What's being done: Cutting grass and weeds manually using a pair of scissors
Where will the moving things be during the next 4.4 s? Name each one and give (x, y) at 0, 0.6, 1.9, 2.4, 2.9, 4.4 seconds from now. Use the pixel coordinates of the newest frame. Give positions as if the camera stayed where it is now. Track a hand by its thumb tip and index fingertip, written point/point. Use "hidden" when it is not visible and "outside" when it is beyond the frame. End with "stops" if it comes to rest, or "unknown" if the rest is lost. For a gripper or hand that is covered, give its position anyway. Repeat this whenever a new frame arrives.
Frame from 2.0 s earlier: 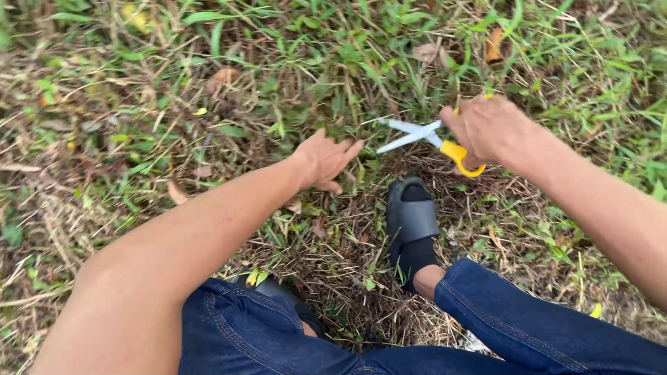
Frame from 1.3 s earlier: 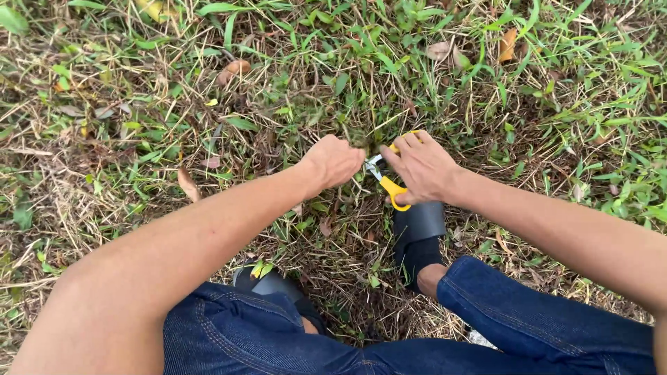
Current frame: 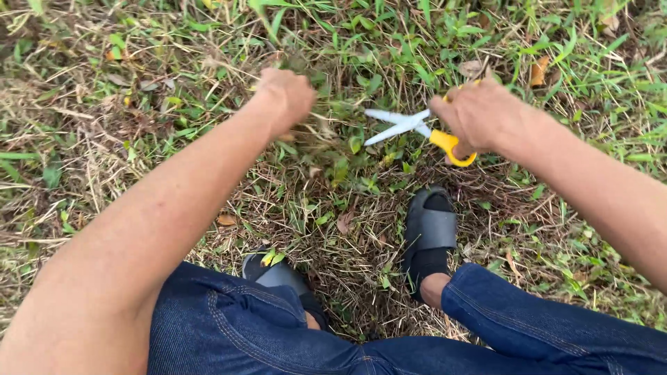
yellow-handled scissors: (421, 126) (395, 133) (387, 147) (378, 152) (398, 154) (352, 152)
left hand: (286, 122)/(280, 119) (258, 131)/(263, 101) (333, 143)/(323, 146) (338, 148)/(324, 148) (332, 147)/(319, 147) (331, 130)/(331, 125)
right hand: (456, 159)/(447, 118) (424, 165)/(415, 112) (407, 173)/(397, 126) (400, 170)/(386, 136) (406, 192)/(413, 145) (353, 182)/(362, 141)

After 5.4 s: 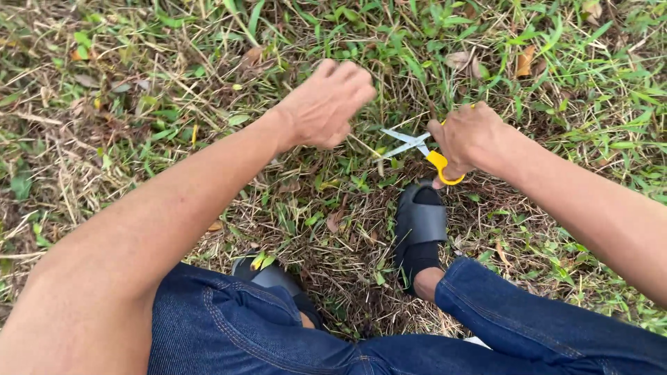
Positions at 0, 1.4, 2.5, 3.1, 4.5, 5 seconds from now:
yellow-handled scissors: (423, 146) (376, 163) (380, 159) (383, 153) (342, 123) (328, 112)
left hand: (348, 129)/(364, 99) (322, 158)/(313, 156) (326, 156)/(320, 159) (326, 150)/(317, 155) (326, 89)/(324, 83) (298, 58)/(292, 49)
right hand: (438, 187)/(445, 135) (393, 183)/(381, 147) (399, 186)/(392, 139) (394, 145)/(407, 143) (346, 172)/(355, 107) (332, 141)/(340, 91)

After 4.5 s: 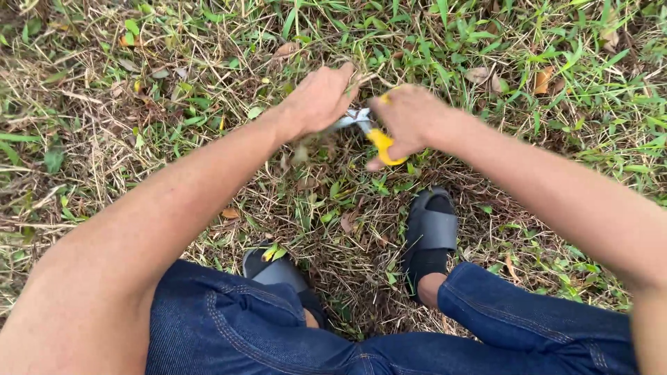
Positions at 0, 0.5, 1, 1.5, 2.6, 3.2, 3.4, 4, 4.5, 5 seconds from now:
yellow-handled scissors: (368, 125) (355, 114) (414, 87) (396, 88) (381, 73) (426, 133) (426, 166) (449, 167) (443, 160) (406, 163)
left hand: (355, 92)/(353, 87) (332, 62)/(326, 53) (260, 66)/(237, 28) (285, 53)/(250, 64) (226, 78)/(221, 86) (359, 123)/(358, 115) (370, 158)/(372, 143) (362, 176)/(358, 169) (367, 183)/(359, 162) (361, 173)/(364, 167)
right hand: (369, 172)/(381, 112) (357, 142)/(368, 95) (433, 132)/(431, 76) (426, 127)/(408, 88) (410, 73)/(390, 58) (447, 173)/(442, 123) (443, 202)/(446, 153) (462, 206)/(460, 150) (461, 180)/(452, 139) (422, 171)/(415, 142)

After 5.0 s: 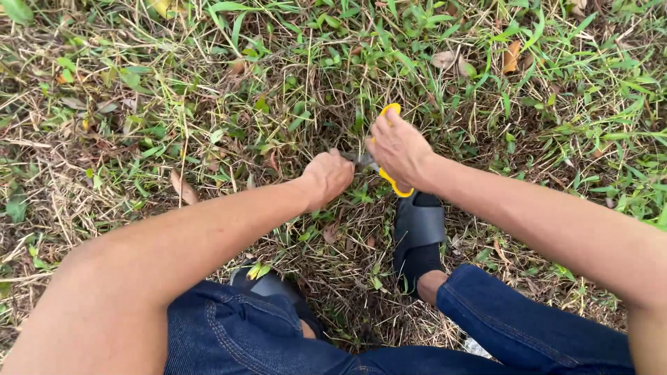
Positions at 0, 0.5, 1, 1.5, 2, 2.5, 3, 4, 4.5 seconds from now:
yellow-handled scissors: (376, 164) (369, 161) (371, 156) (375, 164) (364, 181) (382, 169) (370, 182) (364, 175) (337, 163)
left hand: (334, 177)/(337, 170) (327, 176)/(339, 169) (339, 172)/(336, 171) (340, 172)/(339, 172) (332, 175)/(329, 176) (333, 174)/(332, 172) (334, 169)/(328, 172) (325, 142)/(327, 139) (310, 119)/(304, 121)
right hand: (393, 170)/(383, 140) (386, 155)/(389, 148) (383, 172)/(372, 143) (376, 155)/(381, 147) (375, 185)/(377, 160) (389, 158)/(389, 149) (388, 199)/(379, 165) (359, 210)/(372, 162) (338, 191)/(342, 171)

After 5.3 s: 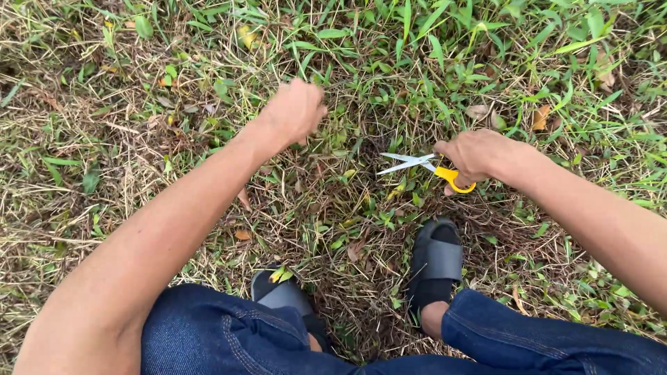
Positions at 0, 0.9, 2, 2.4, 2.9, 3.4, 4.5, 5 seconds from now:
yellow-handled scissors: (428, 165) (457, 107) (482, 57) (430, 66) (396, 83) (453, 12) (398, 73) (490, 7)
left hand: (323, 116)/(317, 110) (347, 90)/(337, 88) (398, 78)/(390, 63) (373, 85)/(370, 97) (360, 83)/(354, 93) (340, 52)/(331, 54) (359, 116)/(356, 128) (401, 122)/(405, 118)
right hand: (457, 182)/(438, 149) (465, 152)/(470, 102) (502, 92)/(496, 48) (452, 90)/(435, 51) (417, 99)/(412, 85) (453, 28)/(435, 40) (422, 68)/(433, 70) (528, 29)/outside

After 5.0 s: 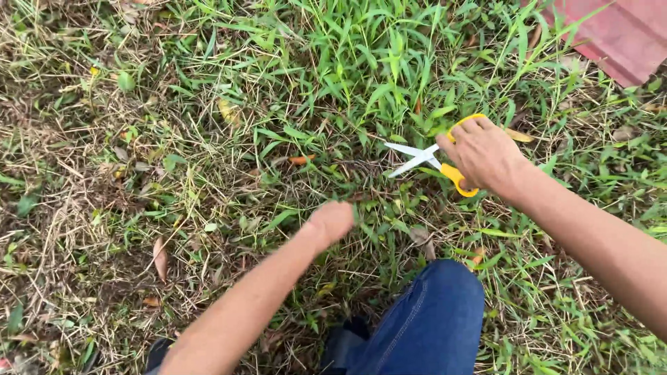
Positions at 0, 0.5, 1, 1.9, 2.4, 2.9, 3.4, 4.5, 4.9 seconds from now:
yellow-handled scissors: (434, 158) (351, 226) (366, 222) (376, 143) (196, 146) outside outside outside outside
left hand: (339, 230)/(345, 225) (312, 217)/(317, 227) (326, 221)/(330, 221) (316, 196)/(315, 175) (155, 295)/(169, 237) outside outside outside outside
right hand: (462, 188)/(450, 145) (378, 240)/(371, 219) (387, 241)/(375, 210) (387, 172)/(392, 146) (242, 169)/(218, 141) (34, 253)/(16, 220) outside outside outside

